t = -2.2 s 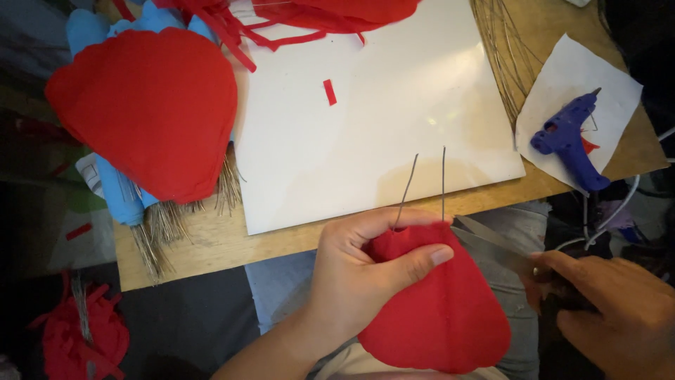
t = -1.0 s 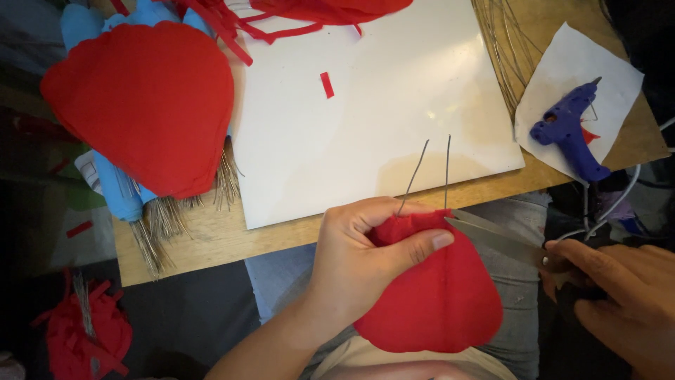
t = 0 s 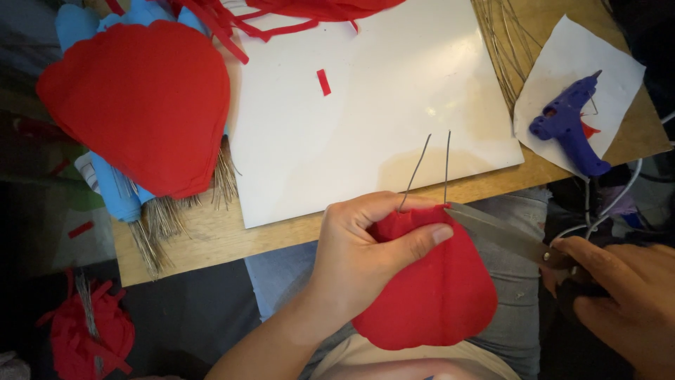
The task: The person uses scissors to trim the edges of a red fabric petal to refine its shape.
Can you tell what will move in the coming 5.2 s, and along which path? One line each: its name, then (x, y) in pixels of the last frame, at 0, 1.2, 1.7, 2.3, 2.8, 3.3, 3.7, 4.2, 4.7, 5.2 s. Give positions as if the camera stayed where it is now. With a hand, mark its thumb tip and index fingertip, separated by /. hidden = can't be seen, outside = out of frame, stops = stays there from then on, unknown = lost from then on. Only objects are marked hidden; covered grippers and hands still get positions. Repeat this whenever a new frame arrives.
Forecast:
red fabric petal with wires: (427, 281) (451, 292) (383, 246) (419, 265) (421, 270) (418, 272) (418, 273) (419, 273) (421, 270) (427, 268)
black-handled scissors: (544, 255) (512, 229) (507, 266) (520, 290) (523, 289) (517, 290) (519, 295) stops
left hand: (444, 231)/(443, 212) (422, 262)/(461, 205) (404, 189)/(409, 173) (448, 236)/(451, 224) (446, 239)/(457, 224) (447, 239)/(455, 224) (447, 245)/(459, 230) (451, 243)/(458, 231) (450, 241)/(458, 226) (451, 235)/(461, 224)
right hand: (572, 279)/(558, 240) (458, 279)/(467, 244) (489, 297)/(487, 273) (498, 318)/(492, 291) (515, 331)/(502, 313) (505, 330)/(495, 311) (514, 339)/(500, 324) (508, 333)/(499, 318) (519, 334)/(500, 320) (510, 333)/(495, 320)

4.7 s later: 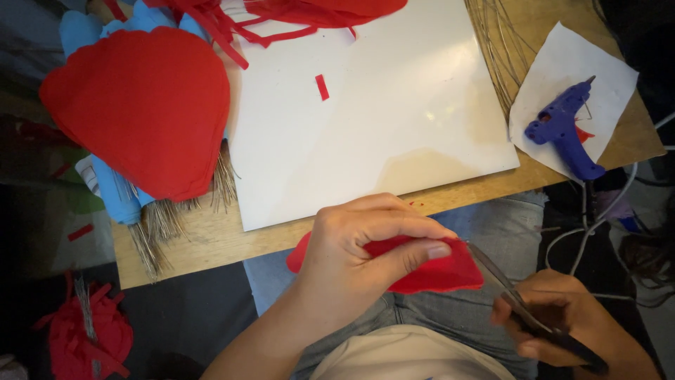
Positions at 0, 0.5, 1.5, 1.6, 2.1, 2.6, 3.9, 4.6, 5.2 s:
red fabric petal with wires: (413, 274) (420, 272) (418, 269) (418, 268) (420, 270) (426, 263) (417, 268) (409, 269) (383, 269)
black-handled scissors: (518, 303) (516, 301) (512, 297) (513, 298) (509, 294) (491, 284) (590, 179) (573, 242) (506, 235)
left hand: (442, 245)/(450, 231) (443, 240)/(453, 229) (439, 236)/(445, 225) (441, 236)/(442, 225) (442, 236)/(445, 229) (441, 234)/(438, 222) (410, 221)/(429, 221) (438, 213)/(417, 232) (425, 232)/(410, 227)
right hand: (512, 338)/(495, 324) (504, 337)/(489, 324) (507, 341)/(493, 330) (507, 336)/(487, 324) (499, 329)/(494, 318) (485, 319)/(456, 305) (497, 191)/(542, 160) (482, 221)/(482, 202) (495, 236)/(503, 220)

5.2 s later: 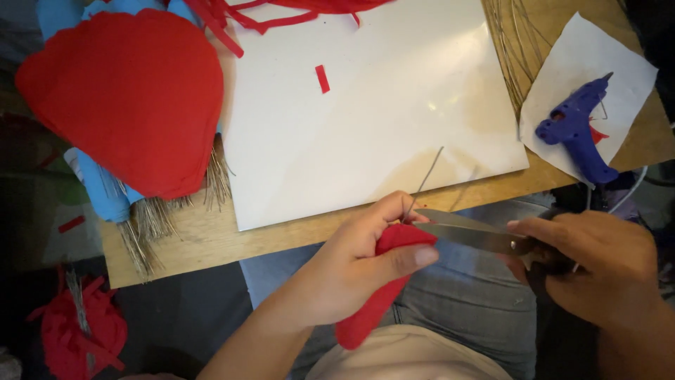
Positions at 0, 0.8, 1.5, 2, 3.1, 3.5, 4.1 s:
red fabric petal with wires: (385, 287) (398, 265) (400, 262) (396, 266) (398, 270) (404, 281) (390, 304)
black-handled scissors: (515, 245) (540, 274) (545, 269) (561, 272) (571, 273) (591, 268) (553, 267)
left hand: (432, 250)/(415, 240) (426, 267)/(435, 242) (433, 263)/(445, 242) (436, 254)/(443, 232) (447, 266)/(451, 246) (427, 241)/(429, 237) (432, 226)/(433, 212)
right hand: (502, 245)/(512, 230) (542, 279)/(541, 256) (582, 283)/(542, 261) (602, 300)/(584, 240) (623, 310)/(602, 246) (625, 300)/(609, 243) (594, 298)/(564, 244)

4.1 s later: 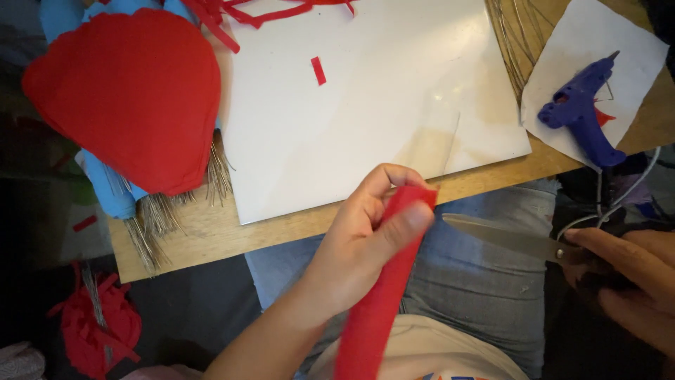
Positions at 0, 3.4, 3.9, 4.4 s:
red fabric petal with wires: (385, 287) (438, 287) (440, 285) (445, 237)
black-handled scissors: (559, 252) hidden hidden (664, 262)
left hand: (424, 208)/(428, 196) (455, 242)/(460, 212) (455, 240)/(460, 208) (437, 206)/(412, 203)

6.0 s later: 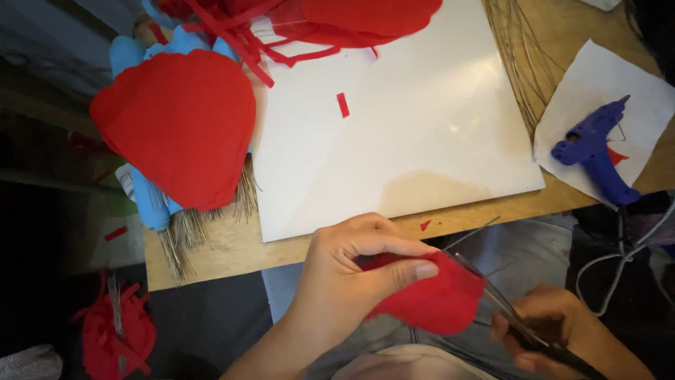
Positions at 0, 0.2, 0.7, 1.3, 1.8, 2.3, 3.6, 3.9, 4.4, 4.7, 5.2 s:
red fabric petal with wires: (427, 296) (431, 298) (420, 295) (423, 297) (421, 298) (422, 298) (424, 297) (424, 298) (427, 257) (415, 290) (399, 288)
black-handled scissors: (512, 315) (511, 318) (518, 323) (525, 328) (527, 329) (528, 330) (536, 331) (542, 325) (545, 305) (559, 290) (537, 342)
left hand: (431, 268)/(433, 242) (437, 267)/(438, 249) (435, 270)/(439, 251) (439, 272)/(443, 256) (433, 270)/(436, 254) (436, 271)/(435, 254) (443, 274)/(439, 261) (439, 274)/(438, 260) (431, 276)/(434, 263) (438, 306)/(441, 302) (444, 294)/(444, 290)
right hand: (503, 353)/(498, 346) (498, 354)/(502, 351) (505, 357)/(505, 353) (517, 362)/(508, 362) (513, 365)/(504, 353) (526, 369)/(507, 355) (535, 376)/(515, 357) (535, 365)/(529, 344) (540, 345)/(518, 323) (540, 327)/(530, 314) (532, 378)/(521, 364)

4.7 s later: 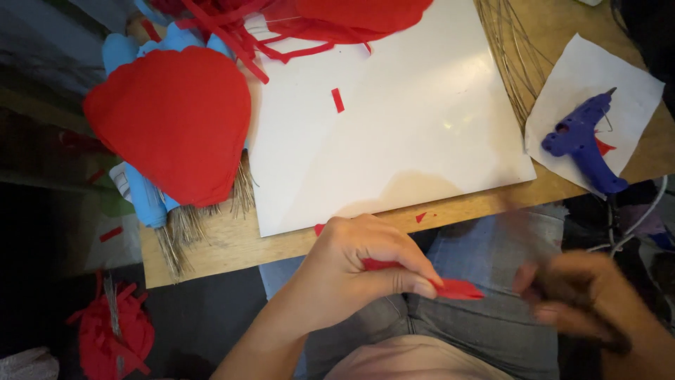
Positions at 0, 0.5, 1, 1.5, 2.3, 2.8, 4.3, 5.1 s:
red fabric petal with wires: (411, 274) (395, 272) (382, 279) (384, 271) (356, 304) (432, 288) (447, 316) (454, 308)
black-handled scissors: (551, 277) (530, 324) (541, 324) (542, 327) (494, 269) (510, 209) (544, 283) (557, 272)
left hand: (434, 288)/(436, 284) (439, 276)/(438, 272) (442, 285)/(437, 281) (444, 284)/(440, 280) (407, 229)/(416, 210) (437, 232)/(384, 124) (429, 250)/(433, 239) (424, 241)/(428, 226)
right hand: (533, 313)/(524, 300) (525, 358)/(515, 347) (538, 356)/(526, 312) (543, 368)/(531, 349) (476, 292)/(471, 279) (457, 268)/(464, 212) (586, 300)/(563, 262) (614, 296)/(593, 244)

